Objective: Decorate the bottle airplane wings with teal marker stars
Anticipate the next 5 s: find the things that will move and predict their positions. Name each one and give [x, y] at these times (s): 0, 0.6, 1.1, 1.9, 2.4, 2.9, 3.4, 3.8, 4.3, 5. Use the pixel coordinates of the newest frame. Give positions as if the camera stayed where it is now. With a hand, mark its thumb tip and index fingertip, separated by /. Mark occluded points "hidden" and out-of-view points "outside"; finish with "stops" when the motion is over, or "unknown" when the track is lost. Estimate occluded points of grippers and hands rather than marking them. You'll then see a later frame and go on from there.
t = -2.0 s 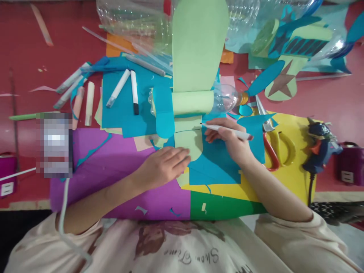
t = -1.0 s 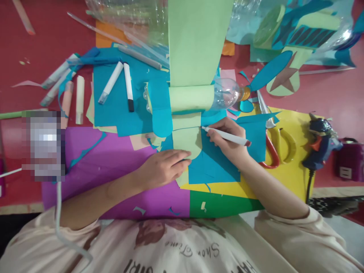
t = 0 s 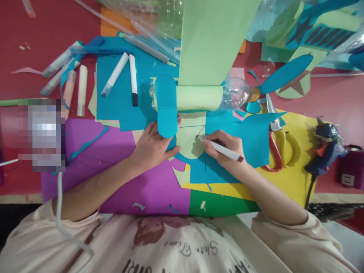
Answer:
white marker with brown end: [222, 149] [213, 159] [206, 166] [226, 136] [212, 129] [212, 128] [212, 131] [211, 136] [209, 144] [206, 153]
left hand: [178, 145]/[183, 117] [179, 145]/[183, 117] [179, 145]/[182, 117] [176, 138]/[182, 121] [180, 135]/[183, 112] stops
right hand: [201, 143]/[203, 144] [194, 153]/[196, 155] [189, 160]/[189, 162] [208, 134]/[200, 129] [200, 128]/[198, 123] [199, 128]/[197, 123] [198, 129]/[194, 126] [197, 133]/[194, 133] [195, 142]/[193, 143] [190, 154]/[193, 159]

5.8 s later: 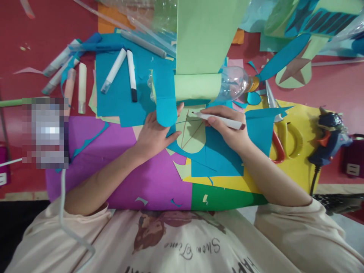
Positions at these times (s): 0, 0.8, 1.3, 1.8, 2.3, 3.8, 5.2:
white marker with brown end: [219, 120] [212, 124] [218, 130] [226, 132] [225, 135] [201, 135] [226, 142]
right hand: [206, 117]/[198, 117] [200, 122]/[195, 121] [204, 125]/[201, 131] [209, 130]/[212, 140] [210, 134]/[216, 145] [190, 137]/[186, 134] [214, 142]/[220, 149]

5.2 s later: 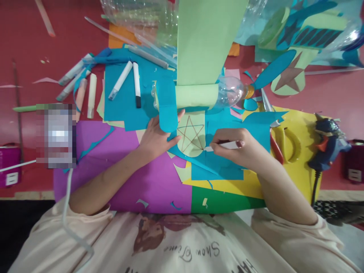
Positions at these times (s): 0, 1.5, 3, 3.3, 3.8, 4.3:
white marker with brown end: [225, 146] [208, 145] [207, 148] [207, 148] [206, 151] [206, 151]
left hand: [178, 135]/[182, 114] [180, 135]/[182, 115] [160, 128]/[158, 127] [157, 129]/[158, 127] [163, 132]/[158, 132] [177, 148]/[174, 146]
right hand: [213, 146]/[219, 153] [190, 142]/[195, 145] [190, 146]/[194, 150] [189, 147]/[195, 151] [188, 151]/[193, 155] [189, 153]/[195, 156]

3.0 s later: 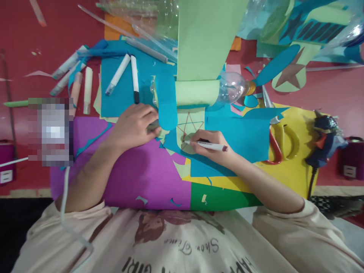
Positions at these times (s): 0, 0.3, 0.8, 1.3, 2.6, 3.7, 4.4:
white marker with brown end: [206, 145] [207, 146] [205, 149] [205, 149] [204, 147] [103, 69] [103, 69]
white marker with teal end: [65, 79] [65, 79] [65, 79] [65, 79] [65, 79] [65, 79] [68, 60]
left hand: [159, 125]/[156, 123] [156, 126]/[157, 123] [162, 129]/[157, 129] [176, 145]/[173, 143] [180, 149]/[180, 144] [130, 86]/[117, 84] [71, 74]/[59, 61]
right hand: [190, 143]/[194, 147] [188, 144]/[194, 148] [188, 149]/[193, 152] [189, 150]/[194, 153] [201, 149]/[190, 145] [201, 143]/[192, 137] [199, 143]/[192, 138]

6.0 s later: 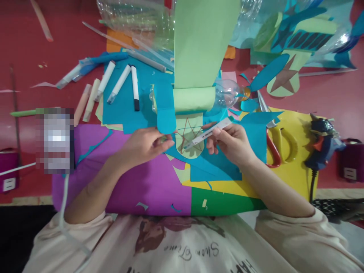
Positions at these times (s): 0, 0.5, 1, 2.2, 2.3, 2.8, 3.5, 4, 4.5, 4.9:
white marker with teal end: [208, 133] [191, 148] [195, 137] [209, 144] [210, 146] [206, 146] [204, 153] [207, 148] [203, 143] [203, 148]
thin teal paper scrap: [209, 129] [207, 127] [245, 99] [241, 76] stops
left hand: [175, 140]/[173, 140] [185, 151]/[191, 142] [182, 147]/[188, 140] [175, 140]/[176, 130] [178, 145]/[182, 129] [179, 148]/[183, 129] [180, 148]/[184, 129] [179, 148]/[184, 129] [178, 148]/[184, 125] [178, 148]/[183, 125]
right hand: [210, 131]/[202, 139] [198, 140]/[201, 146] [224, 122]/[205, 123] [198, 141]/[197, 140] [197, 144]/[195, 143] [193, 146]/[193, 146] [190, 155]/[189, 155] [195, 148]/[194, 151] [192, 144]/[192, 144] [191, 149]/[190, 150]

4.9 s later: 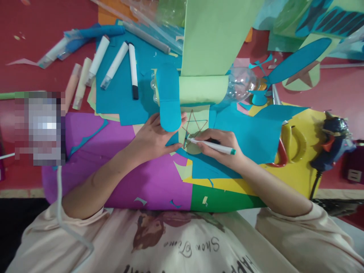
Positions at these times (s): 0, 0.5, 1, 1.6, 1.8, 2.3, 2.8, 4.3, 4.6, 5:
right hand: [195, 145]/[194, 146] [195, 147]/[195, 150] [194, 152]/[194, 153] [197, 140]/[195, 140] [197, 139]/[196, 141] [197, 138]/[199, 141] [199, 148]/[198, 144] [199, 143]/[199, 143] stops

